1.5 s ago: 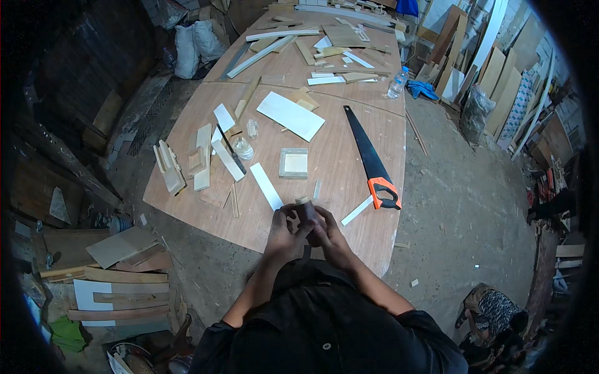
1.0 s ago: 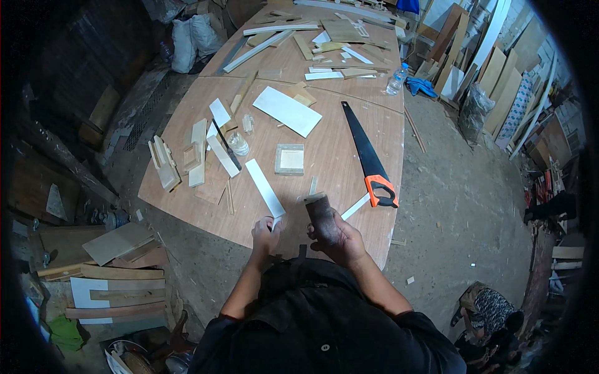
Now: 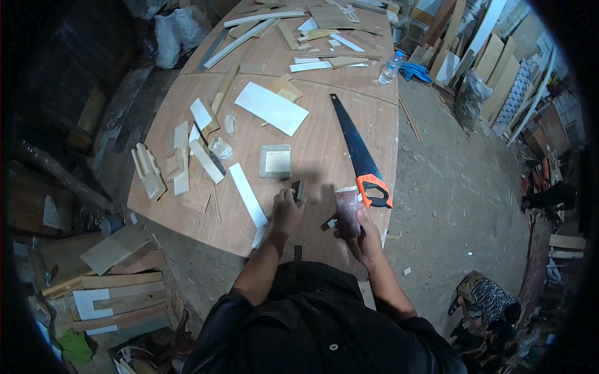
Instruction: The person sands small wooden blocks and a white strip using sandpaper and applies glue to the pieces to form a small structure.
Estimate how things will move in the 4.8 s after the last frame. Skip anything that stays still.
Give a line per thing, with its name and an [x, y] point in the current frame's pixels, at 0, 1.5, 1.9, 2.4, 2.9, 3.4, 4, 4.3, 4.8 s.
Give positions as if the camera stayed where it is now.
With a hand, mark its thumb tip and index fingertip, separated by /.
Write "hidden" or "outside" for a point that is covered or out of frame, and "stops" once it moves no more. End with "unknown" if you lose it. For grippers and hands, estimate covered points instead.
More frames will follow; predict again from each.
sandpaper-wrapped wooden block: [348, 211] [297, 246] [276, 252] [305, 214] [296, 227] [302, 235] [277, 237] [268, 238] [258, 230]
short white wooden strip: [257, 237] [257, 237] [257, 237] [257, 237] [257, 237] [262, 234] [229, 246] [224, 240] [209, 239]
short white wooden strip: [297, 191] [281, 286] [212, 276] [196, 222] [241, 238] hidden hidden hidden hidden
left hand: [302, 201]/[292, 192] [297, 259]/[302, 239] [254, 256]/[261, 245] [222, 207]/[240, 213] [248, 231]/[243, 231] [263, 239]/[253, 230] [236, 253]/[235, 236] [222, 228]/[241, 235] [212, 225]/[228, 228]
right hand: [361, 209]/[346, 202] [304, 261]/[303, 237] [289, 263]/[289, 238] [317, 229]/[314, 212] [306, 230]/[304, 223] [309, 237]/[307, 228] [285, 243]/[283, 229] [278, 242]/[275, 227] [269, 234]/[266, 219]

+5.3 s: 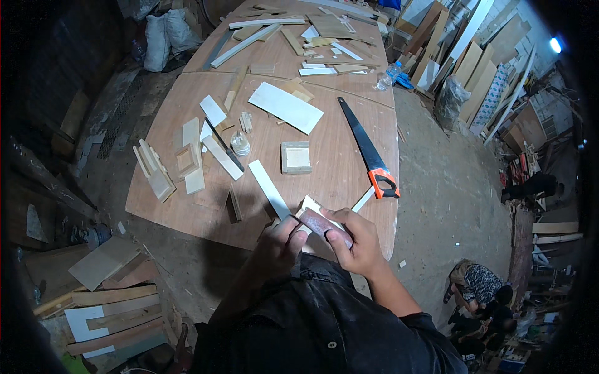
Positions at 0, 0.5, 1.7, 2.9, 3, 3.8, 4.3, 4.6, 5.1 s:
sandpaper-wrapped wooden block: [322, 223] [327, 214] [330, 230] [319, 198] [335, 205] [344, 210] [335, 206] [341, 194] [343, 201]
short white wooden strip: [302, 231] [321, 231] [302, 187] [316, 217] [327, 224] [300, 205] [315, 215] [314, 209] [317, 210]
left hand: [306, 236]/[305, 230] [319, 233]/[319, 229] [288, 202]/[290, 199] [319, 228]/[318, 220] [320, 228]/[319, 220] [303, 217]/[298, 215] [317, 222]/[310, 214] [311, 221]/[305, 215] [316, 220]/[310, 213]
right hand: [331, 233]/[328, 215] [337, 230]/[336, 213] [341, 235]/[336, 223] [330, 206]/[330, 196] [340, 214]/[340, 203] [344, 213]/[338, 197] [339, 216]/[339, 197] [335, 216]/[354, 175] [338, 219]/[350, 180]

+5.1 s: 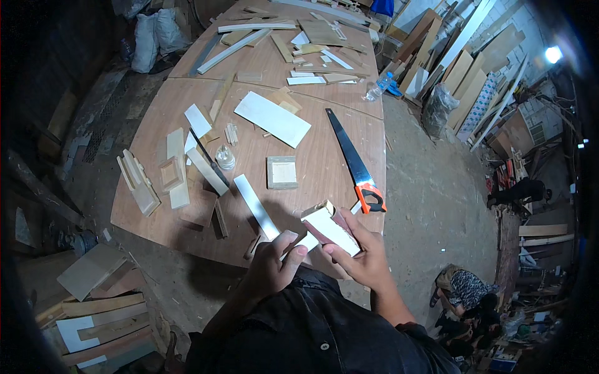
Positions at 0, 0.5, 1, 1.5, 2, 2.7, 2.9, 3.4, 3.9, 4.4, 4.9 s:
sandpaper-wrapped wooden block: [330, 231] [333, 236] [329, 232] [326, 233] [332, 231] [337, 227] [334, 224] [336, 226] [336, 228] [334, 228] [358, 216]
short white wooden strip: [305, 244] [307, 248] [308, 247] [299, 243] [301, 238] [311, 242] [310, 242] [323, 252] [311, 245] [297, 236] [293, 237]
left hand: [303, 248]/[297, 241] [305, 251]/[298, 244] [304, 250]/[299, 244] [298, 245]/[295, 249] [305, 246]/[303, 245] [312, 246]/[307, 247] [308, 246]/[302, 245] [311, 248]/[306, 244] [307, 245]/[303, 247] [303, 245]/[300, 243] [280, 228]/[298, 240]
right hand: [325, 249]/[338, 209] [331, 252]/[335, 208] [330, 250]/[334, 206] [329, 249]/[329, 204] [333, 247]/[336, 203] [337, 247]/[343, 203] [337, 245]/[342, 200] [339, 245]/[343, 201] [339, 246]/[343, 203] [339, 246]/[341, 202] [354, 234]/[365, 193]

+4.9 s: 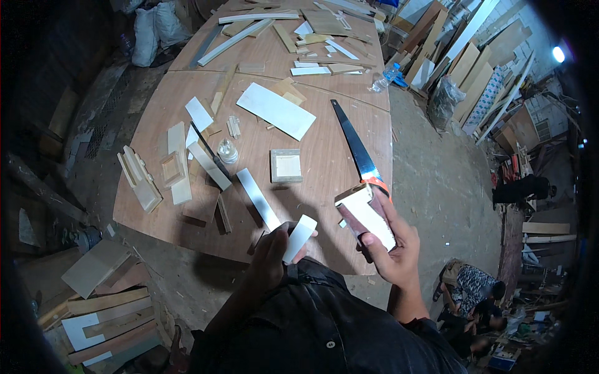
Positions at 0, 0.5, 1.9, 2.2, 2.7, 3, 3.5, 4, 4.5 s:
sandpaper-wrapped wooden block: [366, 217] [347, 227] [329, 231] [326, 233] [320, 224] [318, 225] [323, 219] [327, 217] [329, 218]
short white wooden strip: [299, 238] [306, 248] [301, 240] [295, 239] [294, 236] [289, 232] [298, 233] [304, 230] [304, 225]
left hand: [284, 230]/[303, 241] [302, 249]/[314, 240] [306, 249]/[302, 232] [298, 237]/[297, 228] [296, 236]/[294, 227] [300, 242]/[293, 229] [305, 245]/[299, 230] [304, 240]/[304, 225] [309, 238]/[305, 219]
right hand: [362, 236]/[375, 193] [344, 246]/[354, 201] [326, 249]/[343, 203] [323, 250]/[339, 205] [319, 244]/[334, 199] [317, 244]/[330, 200] [322, 242]/[337, 197] [327, 238]/[343, 194] [327, 234]/[340, 193]

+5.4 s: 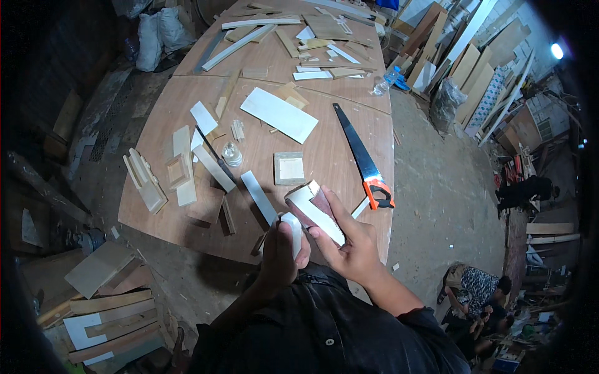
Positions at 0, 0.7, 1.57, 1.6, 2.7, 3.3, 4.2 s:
sandpaper-wrapped wooden block: [314, 214] [315, 214] [315, 227] [316, 224] [306, 213] [303, 213] [324, 227]
left hand: [283, 227]/[297, 238] [290, 238]/[296, 236] [274, 220]/[299, 228] [274, 220]/[298, 230] [293, 233]/[288, 217] [295, 237]/[288, 218] [293, 240]/[291, 223]
right hand: [317, 233]/[330, 190] [317, 236]/[328, 191] [317, 244]/[328, 204] [315, 241]/[326, 200] [318, 232]/[316, 198] [317, 236]/[314, 201] [337, 234]/[340, 199]

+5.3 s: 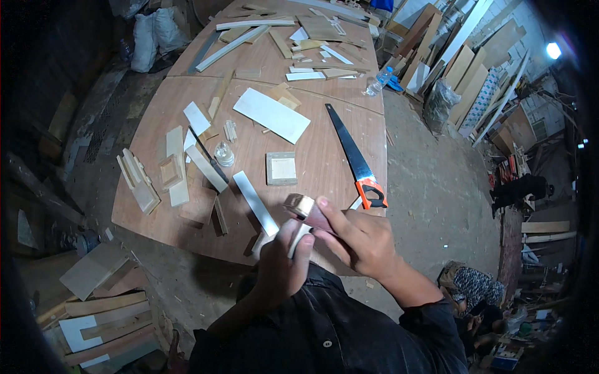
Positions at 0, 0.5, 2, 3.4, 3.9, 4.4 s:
sandpaper-wrapped wooden block: [309, 212] [304, 213] [302, 214] [406, 192] [339, 218] [327, 220]
short white wooden strip: [299, 239] [294, 240] [292, 242] [260, 224] [283, 226] [288, 234]
left hand: [303, 237]/[294, 220] [298, 238]/[288, 217] [299, 240]/[288, 219] [261, 235]/[266, 224] [273, 227]/[290, 221] [293, 240]/[295, 234]
right hand: [324, 236]/[321, 201] [321, 235]/[317, 199] [320, 237]/[314, 201] [391, 207]/[415, 171] [331, 239]/[352, 194] [326, 242]/[336, 205]

